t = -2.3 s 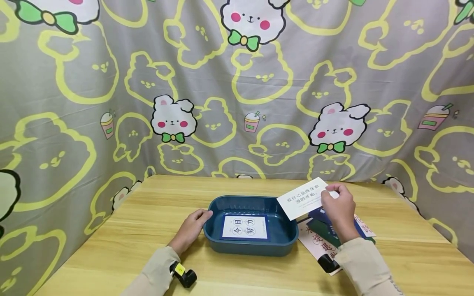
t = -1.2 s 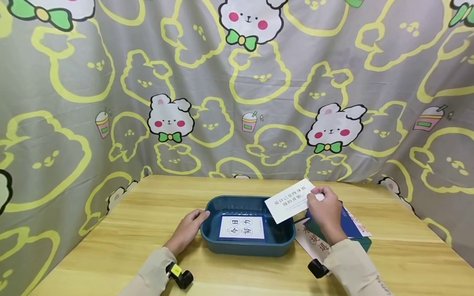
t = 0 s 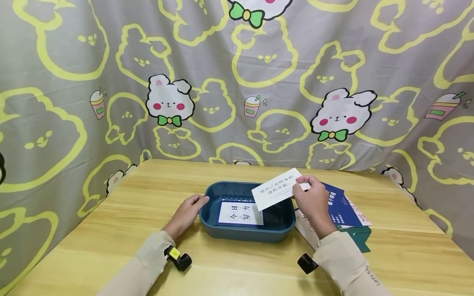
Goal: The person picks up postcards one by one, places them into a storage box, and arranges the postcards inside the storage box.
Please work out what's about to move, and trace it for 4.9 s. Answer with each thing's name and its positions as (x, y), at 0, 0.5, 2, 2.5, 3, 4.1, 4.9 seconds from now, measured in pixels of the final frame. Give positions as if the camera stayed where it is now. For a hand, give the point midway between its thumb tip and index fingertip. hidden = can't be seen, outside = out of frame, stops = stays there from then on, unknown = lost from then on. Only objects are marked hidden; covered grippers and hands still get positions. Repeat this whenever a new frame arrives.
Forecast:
white postcard with dark text: (277, 189) (272, 189) (245, 199) (242, 205) (239, 207) (237, 215) (238, 214)
right hand: (299, 184) (290, 185) (263, 194) (255, 206) (254, 212) (256, 212) (274, 190)

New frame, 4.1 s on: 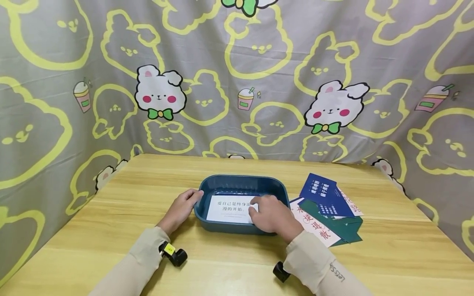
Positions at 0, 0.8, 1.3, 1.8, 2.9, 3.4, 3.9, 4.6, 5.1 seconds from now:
blue postcard with large white characters: (320, 190) (320, 190) (320, 190) (314, 193) (310, 204) (308, 207) (310, 207) (310, 200) (311, 193)
right hand: (251, 207) (269, 184) (301, 181) (320, 192) (318, 199) (319, 205) (328, 202) (329, 196) (335, 190)

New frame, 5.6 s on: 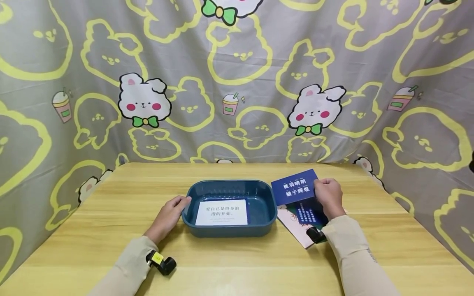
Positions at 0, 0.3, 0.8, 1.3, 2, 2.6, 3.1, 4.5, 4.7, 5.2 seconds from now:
blue postcard with large white characters: (295, 187) (296, 186) (296, 182) (298, 176) (295, 169) (292, 166) (289, 168) (271, 173) (269, 173) (265, 174)
right hand: (321, 184) (322, 182) (322, 181) (324, 176) (323, 168) (321, 166) (318, 165) (301, 167) (297, 167) (290, 169)

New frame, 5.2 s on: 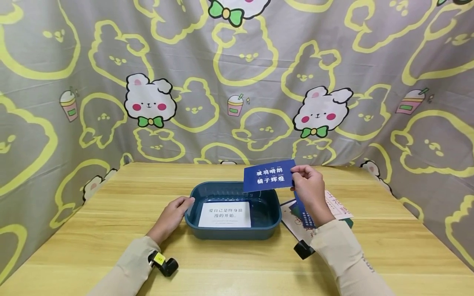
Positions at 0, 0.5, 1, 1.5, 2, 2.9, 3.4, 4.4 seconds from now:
blue postcard with large white characters: (270, 176) (263, 179) (248, 188) (239, 196) (232, 203) (225, 211) (224, 211) (224, 215)
right hand: (295, 172) (286, 176) (269, 186) (257, 194) (247, 203) (243, 213) (243, 212) (255, 199)

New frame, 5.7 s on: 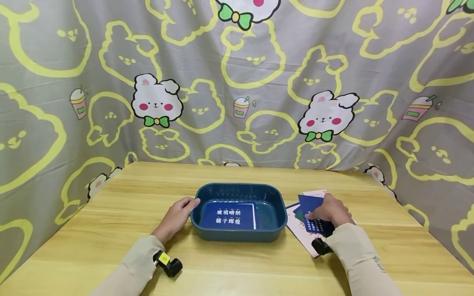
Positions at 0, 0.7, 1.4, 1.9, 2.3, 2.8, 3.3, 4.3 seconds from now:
blue postcard with small white text: (316, 214) (317, 214) (316, 214) (319, 202) (318, 203) (313, 200) (318, 190) (317, 184)
right hand: (318, 209) (321, 213) (324, 215) (331, 199) (336, 193) (336, 189) (340, 188) (341, 180)

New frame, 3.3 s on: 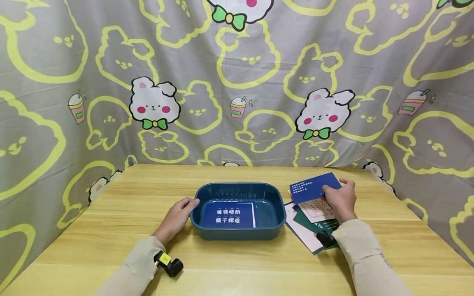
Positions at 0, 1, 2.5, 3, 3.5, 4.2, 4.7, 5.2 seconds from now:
blue postcard with small white text: (315, 187) (315, 181) (291, 167) (282, 170) (276, 173) (266, 177) (258, 183) (251, 190)
right hand: (338, 185) (339, 177) (316, 172) (305, 175) (299, 177) (288, 179) (279, 183) (269, 193)

